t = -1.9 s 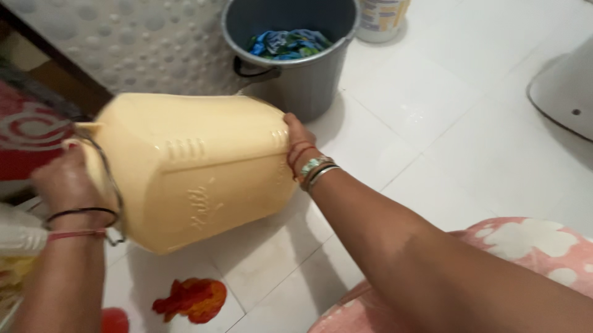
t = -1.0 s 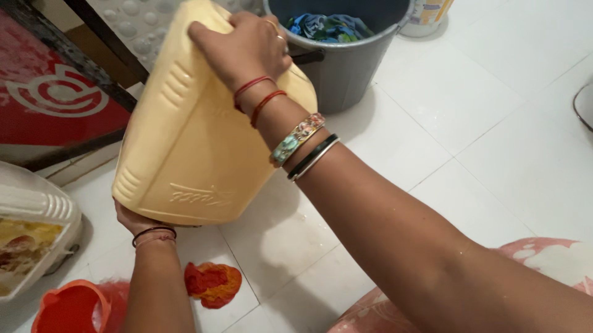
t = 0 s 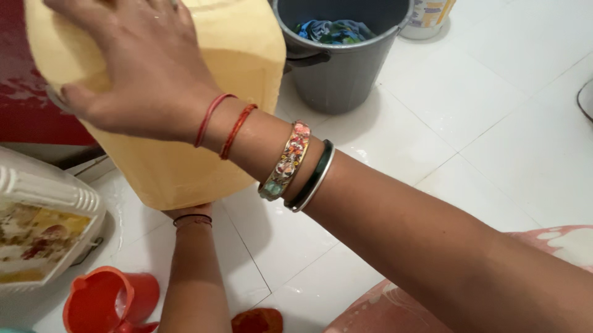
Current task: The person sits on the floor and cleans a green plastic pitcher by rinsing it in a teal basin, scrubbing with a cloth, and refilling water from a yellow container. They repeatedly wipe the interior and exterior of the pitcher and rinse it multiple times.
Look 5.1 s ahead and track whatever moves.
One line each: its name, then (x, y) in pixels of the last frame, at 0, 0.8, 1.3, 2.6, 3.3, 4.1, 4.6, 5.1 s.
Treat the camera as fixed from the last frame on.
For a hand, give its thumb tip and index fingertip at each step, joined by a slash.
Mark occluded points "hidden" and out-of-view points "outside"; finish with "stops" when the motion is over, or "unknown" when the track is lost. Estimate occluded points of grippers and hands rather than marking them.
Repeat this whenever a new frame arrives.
yellow plastic container: (167, 116) (163, 172) (152, 155) (173, 163) (173, 163) (173, 163) (173, 163) (197, 136)
left hand: (147, 174)/(162, 146) (22, 178)/(26, 181) (97, 131)/(96, 142) outside outside outside outside outside
right hand: (74, 85)/outside (252, 134)/(281, 138) (209, 166)/(228, 156) outside outside outside outside (148, 47)/(153, 14)

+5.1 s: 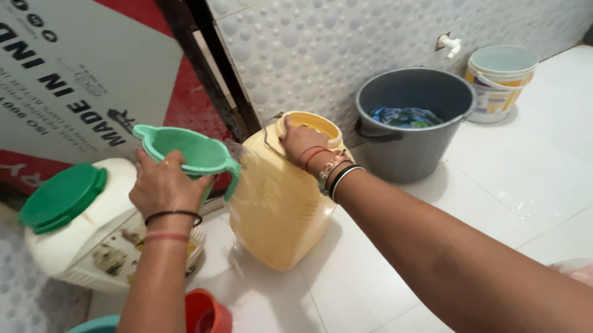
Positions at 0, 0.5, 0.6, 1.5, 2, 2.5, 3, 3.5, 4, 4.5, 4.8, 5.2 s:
yellow plastic container: (283, 194) (283, 198) (287, 191) (297, 210) (295, 201) (303, 192) (303, 191) (303, 205) (299, 192) (293, 195) (286, 197) (257, 218)
light green plastic pitcher: (187, 166) (197, 161) (194, 169) (197, 158) (210, 147) (191, 159) (205, 163) (192, 168) (209, 147) (187, 151) (177, 187) (87, 298)
left hand: (213, 179)/(183, 165) (220, 173)/(192, 161) (214, 179)/(186, 167) (220, 176)/(194, 157) (235, 163)/(210, 142) (225, 175)/(203, 153) (233, 176)/(210, 157) (219, 180)/(198, 158) (234, 167)/(216, 146) (214, 163)/(212, 163) (213, 197)/(182, 173) (132, 275)/(90, 279)
right hand: (280, 140)/(284, 122) (274, 146)/(287, 138) (275, 142)/(290, 136) (266, 166)/(280, 167) (267, 150)/(285, 156) (285, 134)/(302, 146) (288, 168)/(299, 160) (298, 146)/(302, 153) (299, 137)/(308, 144) (281, 141)/(293, 149) (265, 151)/(277, 155) (209, 199)/(223, 199)

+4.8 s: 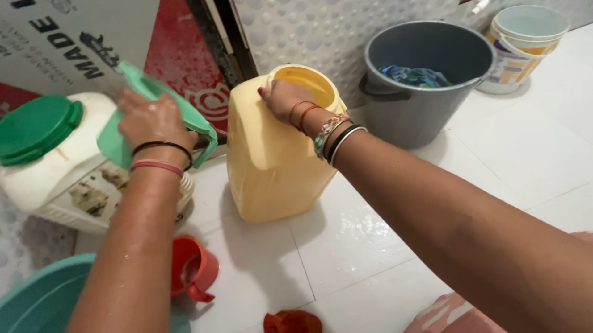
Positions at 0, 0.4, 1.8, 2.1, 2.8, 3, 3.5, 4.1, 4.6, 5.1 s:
yellow plastic container: (280, 148) (245, 169) (234, 180) (241, 182) (238, 179) (245, 176) (231, 180) (296, 152) (280, 115) (301, 131)
light green plastic pitcher: (156, 120) (52, 236) (11, 213) (15, 99) (102, 313) stops
left hand: (198, 136)/(161, 106) (108, 212)/(60, 212) (68, 212)/(14, 203) (117, 112)/(115, 113) (87, 244)/(71, 233) (199, 134)/(182, 140) (244, 129)/(226, 138) (293, 87)/(276, 95) (200, 93)/(207, 98) (231, 168)/(239, 157)
right hand: (259, 90)/(273, 97) (193, 139)/(209, 141) (200, 99)/(197, 102) (205, 128)/(205, 127) (236, 104)/(225, 107) (255, 109)/(247, 109) (282, 151)/(287, 152) (312, 137)/(332, 134) (373, 97)/(386, 102) (401, 89)/(392, 102)

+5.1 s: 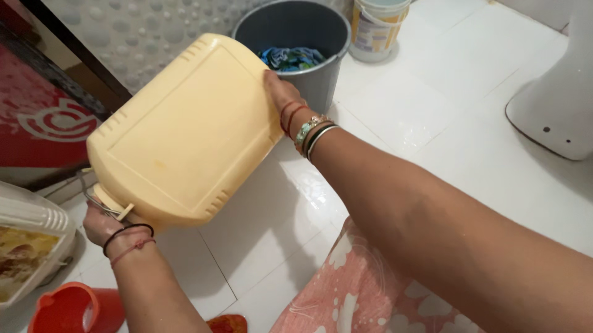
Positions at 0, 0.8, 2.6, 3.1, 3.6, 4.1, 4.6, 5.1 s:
yellow plastic container: (185, 134) (155, 146) (71, 157) (88, 164) stops
left hand: (96, 197)/(106, 182) (158, 246)/(166, 218) (67, 218)/(40, 206) outside outside outside outside outside
right hand: (268, 70)/(269, 85) (138, 131)/(151, 77) (36, 254)/outside outside outside outside outside outside

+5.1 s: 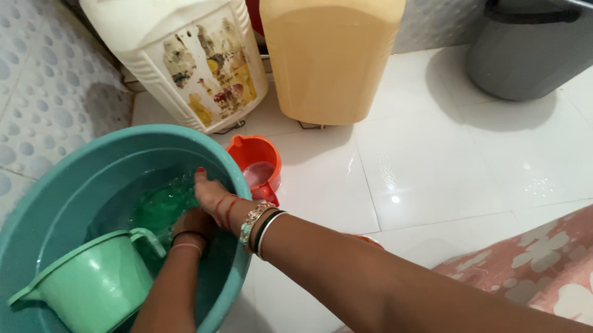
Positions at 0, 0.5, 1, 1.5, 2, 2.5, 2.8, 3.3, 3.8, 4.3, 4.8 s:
light green plastic pitcher: (93, 282) (93, 282) (93, 282) (93, 282) (93, 282) (93, 282) (93, 282) (144, 250) (203, 131) (520, 127) (502, 154)
dark green round lid: (167, 211) (168, 202) (121, 179) (210, 4) outside outside outside stops
left hand: (214, 208)/(210, 208) (211, 212)/(207, 210) (53, 181)/(66, 180) outside outside outside (230, 130)/(220, 134) (95, 216)/(83, 229) (110, 144)/(103, 140) (380, 143)/(376, 127) (361, 226)/(330, 234)
right hand: (201, 167)/(205, 184) (202, 169)/(209, 185) (201, 154)/(190, 179) outside/(284, 7) outside (388, 9)/outside (314, 133)/(293, 97) (274, 183)/(259, 143) (305, 116)/(299, 95) (372, 105)/(360, 112) (391, 123)/(385, 133)

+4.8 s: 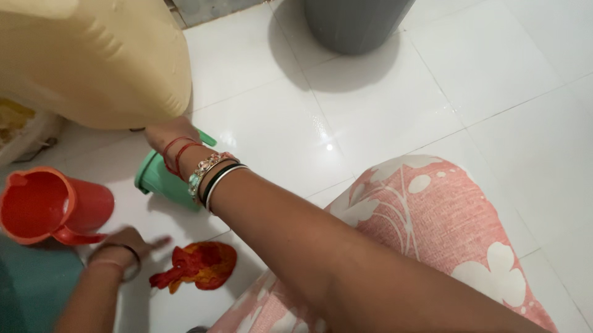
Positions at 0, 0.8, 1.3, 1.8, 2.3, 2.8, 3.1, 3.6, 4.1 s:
light green plastic pitcher: (171, 176) (161, 180) (122, 169) (99, 167) (128, 188) (127, 180) (144, 172) (141, 169) (162, 171)
red and orange cloth: (198, 265) (53, 205) (46, 208) (40, 210) (188, 176) hidden hidden hidden hidden
left hand: (173, 238)/(142, 255) (44, 220)/(35, 209) (48, 201)/(41, 202) (21, 191)/(17, 191) (172, 169)/(170, 166) (196, 168)/(188, 155) (196, 175)/(194, 157) (207, 168)/(203, 148) (206, 175)/(202, 162)
right hand: (154, 125)/(164, 133) (170, 143)/(189, 133) (154, 145)/(170, 139) (179, 142)/(165, 134) (176, 136)/(169, 139) (165, 175)/(135, 162) (161, 166)/(143, 155) (142, 170)/(148, 157) (148, 165)/(152, 155)

